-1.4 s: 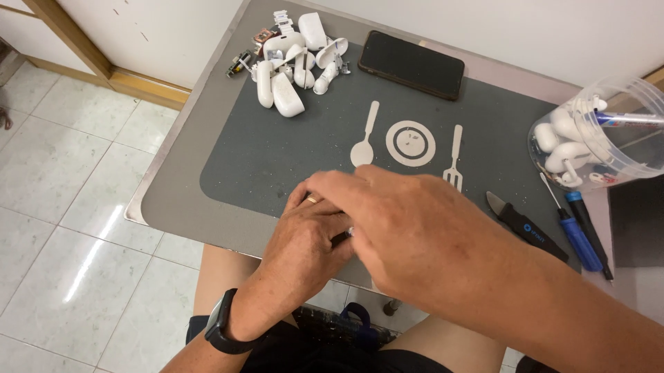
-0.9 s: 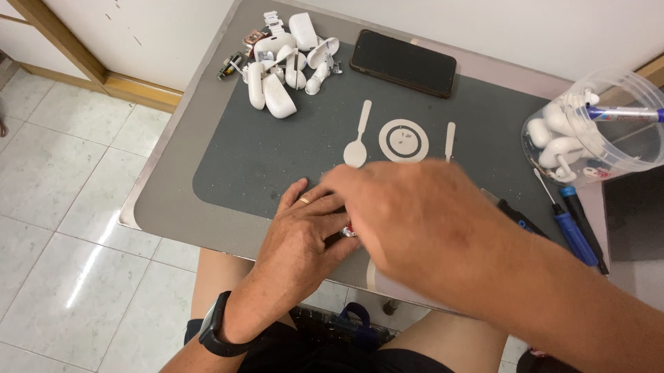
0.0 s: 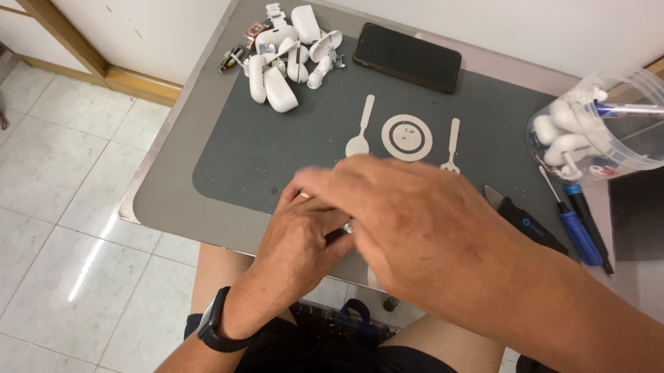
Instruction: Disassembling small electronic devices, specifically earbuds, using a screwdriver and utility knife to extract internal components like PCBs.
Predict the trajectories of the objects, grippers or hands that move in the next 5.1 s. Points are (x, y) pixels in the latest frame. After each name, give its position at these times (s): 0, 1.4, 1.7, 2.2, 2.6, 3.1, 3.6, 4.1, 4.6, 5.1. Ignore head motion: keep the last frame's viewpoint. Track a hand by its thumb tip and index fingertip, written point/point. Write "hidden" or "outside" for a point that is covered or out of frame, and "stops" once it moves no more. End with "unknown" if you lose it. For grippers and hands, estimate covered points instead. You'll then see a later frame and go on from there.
black precision screwdriver: hidden hidden hidden (473, 225) (487, 236) stops
red circuit board: hidden hidden (351, 225) (373, 224) (371, 222) (380, 228) (380, 235) (379, 232) (384, 229) (385, 234)
white plastic inner frame of earbud case: hidden hidden (351, 233) (372, 234) (370, 232) (381, 236) (380, 241) (379, 238) (383, 236) (385, 240)
left hand: (358, 227)/(358, 235) (354, 229)/(354, 237) (357, 236)/(356, 231) (354, 225)/(356, 223) (351, 220)/(342, 226) (360, 230)/(340, 238) (333, 216)/(339, 232) (335, 222)/(337, 232) (357, 216)/(345, 225) (343, 217)/(329, 231)
right hand: (348, 218)/(316, 184) (351, 221)/(314, 193) (370, 216)/(328, 197) (475, 235)/(476, 216) (478, 275)/(477, 255) (454, 288)/(458, 256) (382, 237)/(384, 231) (380, 235)/(393, 227) stops

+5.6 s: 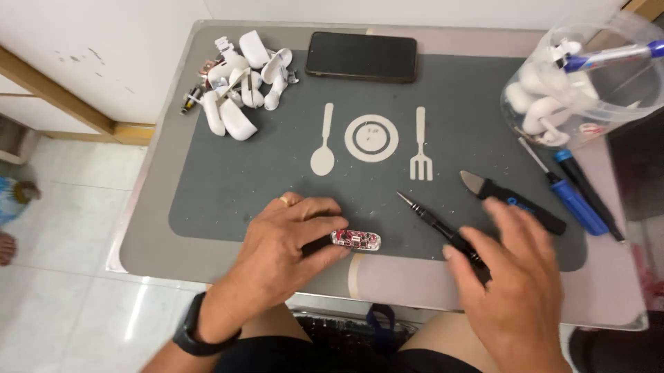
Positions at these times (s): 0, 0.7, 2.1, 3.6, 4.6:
black precision screwdriver: (442, 228) (403, 272) hidden hidden hidden
red circuit board: (356, 238) (343, 249) hidden hidden hidden
left hand: (347, 250)/(345, 224) (339, 261)/(342, 242) (349, 265)/(347, 256) (342, 254)/(319, 268) (338, 248)/(343, 256)
right hand: (448, 245)/(461, 230) (425, 272)/(434, 256) (329, 230)/(310, 231) (292, 218)/(307, 214) (339, 226)/(305, 209)

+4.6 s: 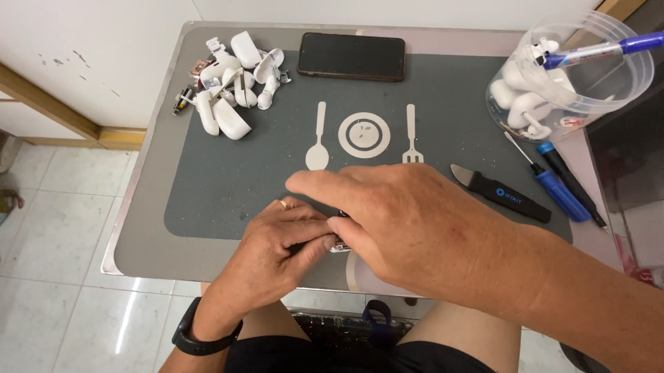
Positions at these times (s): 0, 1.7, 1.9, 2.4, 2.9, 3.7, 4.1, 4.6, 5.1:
red circuit board: hidden (364, 239) (364, 235) (358, 232) (362, 237) (324, 209) (330, 208) (339, 225) (256, 110)
white plastic inner frame of earbud case: hidden (372, 243) (375, 240) (371, 239) (376, 243) (377, 233) stops
left hand: (337, 239)/(342, 247) (361, 253)/(358, 227) (358, 247)/(367, 233) (354, 245)/(365, 235) (351, 248)/(362, 233) (312, 211)/(329, 240) (321, 224)/(324, 206) (324, 240)/(327, 243) (279, 165)/(269, 140)
right hand: (339, 216)/(306, 199) (416, 268)/(415, 238) (370, 260)/(369, 226) (368, 251)/(354, 246) (370, 258)/(357, 247) (379, 247)/(378, 233) (389, 242)/(388, 236) (392, 244)/(390, 244) (393, 244)/(387, 238)

